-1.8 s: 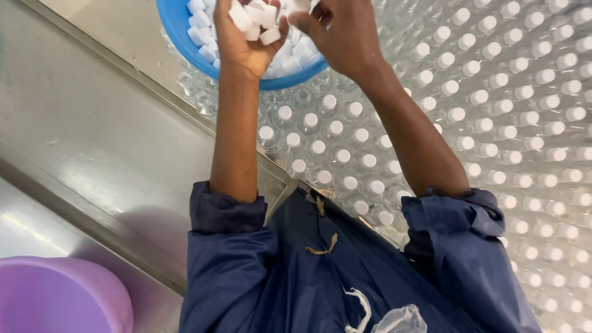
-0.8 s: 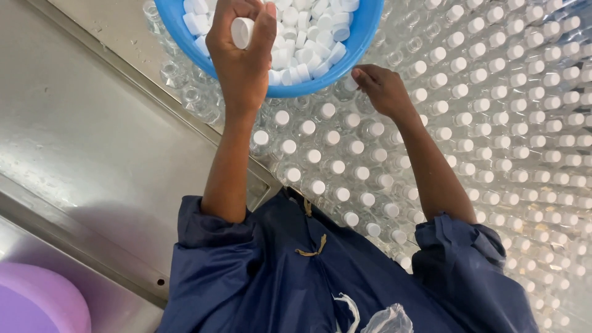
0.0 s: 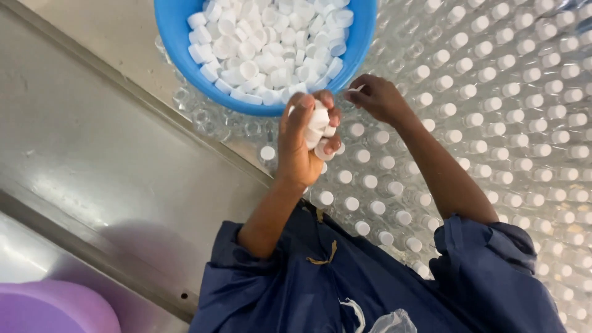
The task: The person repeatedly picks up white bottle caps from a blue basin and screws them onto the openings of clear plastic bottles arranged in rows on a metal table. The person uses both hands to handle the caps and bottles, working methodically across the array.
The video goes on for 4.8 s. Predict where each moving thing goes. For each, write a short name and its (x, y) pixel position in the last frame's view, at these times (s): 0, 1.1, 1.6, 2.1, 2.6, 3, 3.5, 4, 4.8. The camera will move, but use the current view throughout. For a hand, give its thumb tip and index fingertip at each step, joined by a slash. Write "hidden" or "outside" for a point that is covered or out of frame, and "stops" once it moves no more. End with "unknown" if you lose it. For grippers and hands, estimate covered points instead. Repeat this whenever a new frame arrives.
handful of white bottle caps: (317, 128) (290, 163) (299, 162) (334, 178) (321, 192) (310, 188) (321, 178) (332, 183) (306, 189)
white bottle cap: hidden hidden hidden (329, 166) (406, 86) (400, 91) stops
white bottle cap: hidden hidden hidden hidden hidden hidden hidden (338, 166) (376, 77)
left hand: (307, 99)/(315, 110) (279, 137)/(289, 140) (291, 136)/(300, 141) (312, 144)/(353, 169) (315, 161)/(332, 181) (305, 161)/(319, 175) (319, 159)/(330, 161) (337, 169)/(340, 149) (306, 170)/(314, 159)
right hand: (347, 95)/(352, 91) (378, 108)/(378, 103) (370, 116)/(371, 113) (351, 154)/(349, 130) (397, 95)/(403, 79) (399, 79)/(398, 79) (396, 90)/(398, 94) (350, 171)/(346, 150) (374, 68)/(373, 69)

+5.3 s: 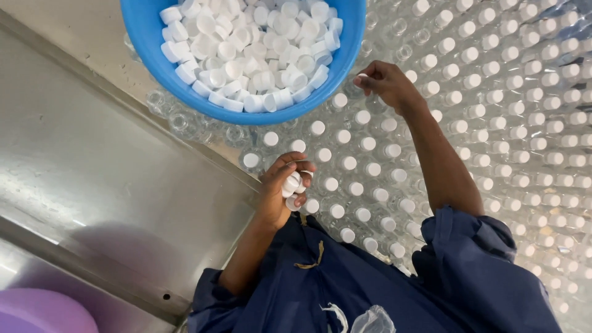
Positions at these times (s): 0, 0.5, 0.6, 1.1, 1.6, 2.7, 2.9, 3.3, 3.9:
handful of white bottle caps: (293, 188) (309, 183) (310, 185) (308, 192) (290, 192) (309, 207) (306, 219) (305, 216) (290, 215)
white bottle cap: hidden (308, 170) (311, 173) (350, 126) (385, 60) (386, 66) stops
white bottle cap: hidden hidden hidden hidden hidden (315, 194) (317, 177) (308, 184) (317, 99)
left hand: (296, 165)/(304, 156) (302, 158)/(319, 154) (303, 158)/(321, 159) (293, 162)/(321, 169) (280, 165)/(298, 175) (314, 195)/(320, 168) (312, 202)/(317, 170) (307, 185)/(325, 183) (291, 186)/(306, 178)
right hand: (357, 79)/(362, 81) (322, 169)/(320, 147) (314, 188)/(310, 167) (350, 137)/(349, 112) (383, 59)/(385, 50) (316, 206)/(299, 192) (320, 173)/(313, 164) (312, 182)/(304, 171) (320, 96)/(321, 91)

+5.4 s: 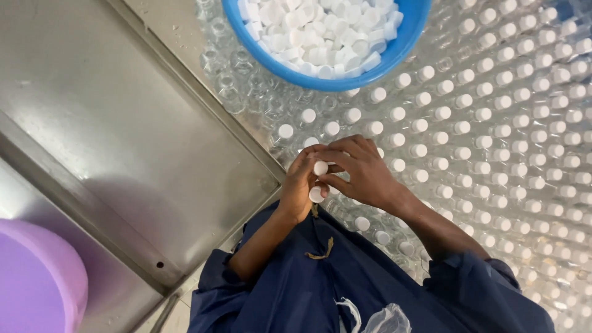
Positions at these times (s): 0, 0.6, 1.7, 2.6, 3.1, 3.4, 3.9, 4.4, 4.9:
handful of white bottle caps: (318, 181) (295, 176) (303, 164) hidden hidden hidden hidden hidden hidden
white bottle cap: (321, 167) (334, 100) stops
white bottle cap: hidden (288, 162) (304, 142) (398, 60) hidden hidden hidden (391, 57) (391, 57)
white bottle cap: (316, 194) (296, 190) (304, 180) (300, 197) (295, 187) (299, 178) (321, 180) (346, 160) (374, 137)
left hand: (312, 154)/(324, 149) (288, 152)/(300, 149) (302, 140)/(312, 133) (308, 162)/(310, 144) (299, 153)/(304, 141) (300, 146)/(305, 137) (308, 145)/(319, 136) (304, 146)/(316, 145) (366, 153)/(367, 126)
right hand: (317, 176)/(316, 154) (333, 110)/(336, 96) (331, 99)/(336, 113) (384, 59)/(390, 58) (390, 61)/(382, 65) (394, 63)/(390, 67) (384, 52)/(379, 54) (326, 183)/(324, 174) (385, 136)/(376, 127)

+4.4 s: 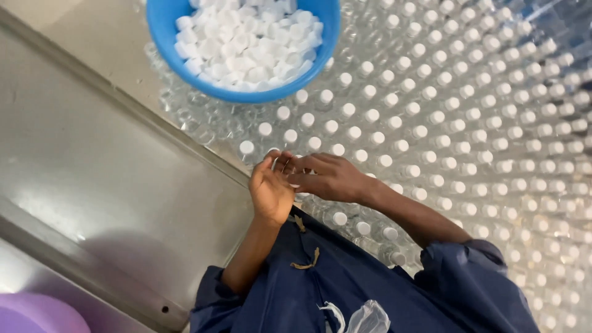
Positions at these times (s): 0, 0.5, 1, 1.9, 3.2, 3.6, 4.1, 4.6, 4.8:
white bottle cap: (306, 161) (325, 134) (337, 108) (344, 51) hidden hidden hidden hidden hidden
handful of white bottle caps: hidden hidden hidden hidden (281, 19) (271, 35) (260, 62) (271, 71) (273, 73)
white bottle cap: hidden hidden hidden hidden hidden (286, 15) (349, 28) (383, 57) (383, 56)
left hand: (268, 157)/(279, 154) (319, 149)/(313, 125) (309, 148)/(313, 131) (245, 134)/(249, 130) (297, 30)/(290, 19) (277, 16)/(277, 18) (262, 59)/(267, 44) (271, 69)/(270, 59) (273, 71)/(273, 62)
right hand: (290, 185)/(287, 177) (336, 131)/(328, 125) (346, 104)/(340, 93) (344, 44)/(343, 52) (315, 66)/(316, 48) (290, 27)/outside (363, 22)/(354, 13) (384, 49)/(382, 51) (384, 49)/(381, 52)

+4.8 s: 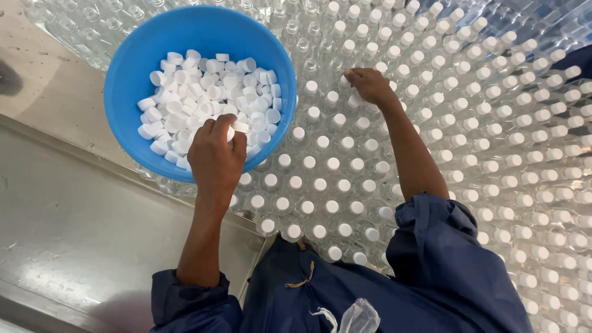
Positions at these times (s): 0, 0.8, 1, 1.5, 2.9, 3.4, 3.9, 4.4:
handful of white bottle caps: (235, 130) (229, 136) (226, 131) (262, 142) (230, 135) (226, 136) (299, 174) (281, 201)
white bottle cap: hidden (237, 132) (237, 125) (286, 115) (357, 66) (356, 69) hidden hidden
white bottle cap: hidden hidden hidden hidden hidden hidden (310, 91) (338, 67)
left hand: (234, 129)/(233, 120) (227, 134)/(233, 121) (235, 124)/(240, 118) (264, 121)/(273, 120) (241, 119)/(240, 113) (235, 119)/(238, 116) (282, 141)/(315, 161) (268, 168)/(297, 182)
right hand: (346, 72)/(345, 74) (338, 80)/(341, 85) (339, 76)/(342, 79) (287, 119)/(283, 93) (351, 65)/(353, 67) (352, 66)/(358, 68) (323, 102)/(317, 89) (334, 79)/(333, 61)

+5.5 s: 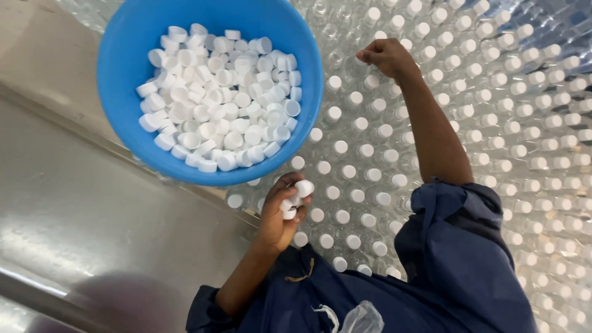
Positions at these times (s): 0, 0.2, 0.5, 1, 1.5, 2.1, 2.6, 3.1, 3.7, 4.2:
handful of white bottle caps: (295, 200) (301, 195) (294, 202) (282, 215) (280, 211) (286, 207) (299, 211) (295, 218) (282, 220) (245, 236)
white bottle cap: (364, 56) (350, 65) hidden hidden hidden hidden hidden hidden hidden hidden
white bottle cap: (303, 188) (308, 182) (311, 181) (338, 58) (338, 59) (339, 55) (341, 65) (341, 65) hidden hidden
white bottle cap: hidden hidden hidden hidden hidden hidden (305, 201) (307, 203) (316, 64) hidden
left hand: (295, 189)/(300, 178) (300, 182)/(303, 171) (300, 183)/(297, 174) (287, 193)/(288, 188) (284, 189)/(284, 186) (285, 183)/(290, 181) (293, 188)/(303, 179) (290, 189)/(291, 171) (282, 192)/(289, 183) (237, 210)/(245, 206)
right hand: (357, 54)/(363, 60) (348, 84)/(347, 65) (310, 184)/(300, 165) (333, 63)/(334, 48) (335, 55)/(334, 57) (334, 55)/(337, 56) (305, 215)/(306, 195) (304, 208)/(297, 197) (313, 60)/(315, 60) (323, 68)/(328, 75)

